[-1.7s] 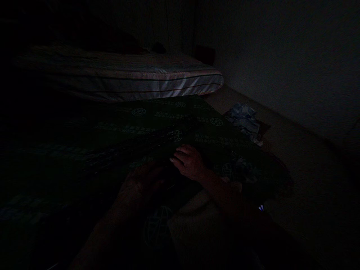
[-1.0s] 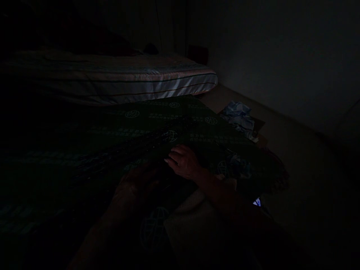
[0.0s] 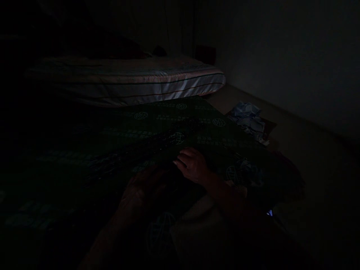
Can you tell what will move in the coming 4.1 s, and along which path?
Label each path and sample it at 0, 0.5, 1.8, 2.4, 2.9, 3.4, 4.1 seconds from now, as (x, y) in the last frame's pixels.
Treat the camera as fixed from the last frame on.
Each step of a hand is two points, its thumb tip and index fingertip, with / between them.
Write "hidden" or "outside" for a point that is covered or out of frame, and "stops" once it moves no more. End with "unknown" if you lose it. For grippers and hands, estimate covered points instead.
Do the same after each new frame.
left hand: (162, 186)/(163, 173) (162, 189)/(163, 174) (163, 191)/(161, 175) (158, 186)/(162, 173) (157, 186)/(161, 174) (151, 185)/(151, 173) (164, 190)/(168, 185)
right hand: (174, 162)/(177, 164) (181, 159)/(179, 160) (194, 148)/(194, 151) (195, 147)/(196, 150) stops

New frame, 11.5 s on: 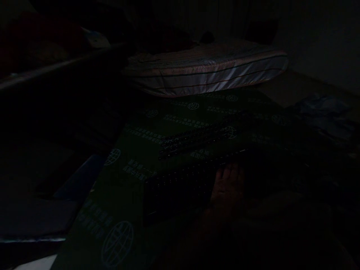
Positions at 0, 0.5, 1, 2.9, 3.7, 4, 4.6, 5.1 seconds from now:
black keycap: hidden hidden hidden (223, 119) (246, 169) (248, 169) (244, 166) (242, 166)
left hand: (257, 196)/(241, 169) (247, 192)/(239, 170) (243, 189)/(240, 169) (241, 189)/(238, 177) (249, 193)/(238, 168) stops

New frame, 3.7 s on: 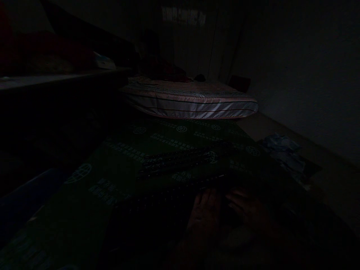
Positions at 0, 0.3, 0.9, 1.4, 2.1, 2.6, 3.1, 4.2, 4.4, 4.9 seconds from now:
right hand: (233, 201)/(223, 199) (234, 200)/(225, 198) (229, 196)/(221, 194) (228, 197)/(220, 195) (229, 197)/(220, 195) (229, 197)/(221, 195) (228, 197)/(221, 195) (226, 190)/(222, 185) (224, 189)/(221, 184) (220, 189)/(218, 184)

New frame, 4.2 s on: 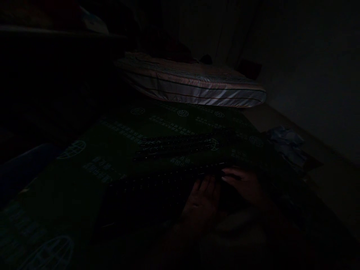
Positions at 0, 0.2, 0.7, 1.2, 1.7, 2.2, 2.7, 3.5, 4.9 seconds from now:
left hand: (227, 211)/(219, 184) (227, 212)/(219, 185) (222, 205)/(219, 188) (220, 202)/(219, 191) (219, 202)/(220, 190) (218, 202)/(219, 191) (218, 202)/(219, 191) (219, 202)/(219, 196) (218, 202)/(219, 196)
right hand: (224, 177)/(221, 173) (222, 177)/(219, 171) (218, 176)/(216, 171) (215, 175)/(210, 174) (215, 174)/(209, 173) (214, 173)/(209, 174) (214, 173)/(208, 173) (213, 174)/(208, 173) (211, 175)/(207, 174)

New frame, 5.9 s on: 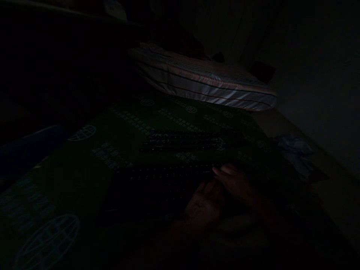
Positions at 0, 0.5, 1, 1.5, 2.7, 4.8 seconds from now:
left hand: (221, 202)/(223, 194) (222, 201)/(223, 195) (221, 202)/(222, 196) (221, 200)/(223, 195) (222, 196)/(217, 178) unknown
right hand: (220, 176)/(212, 171) (221, 178)/(212, 171) (220, 178)/(213, 172) (221, 178)/(214, 174) (229, 169)/(221, 164) (221, 130)/(218, 129)

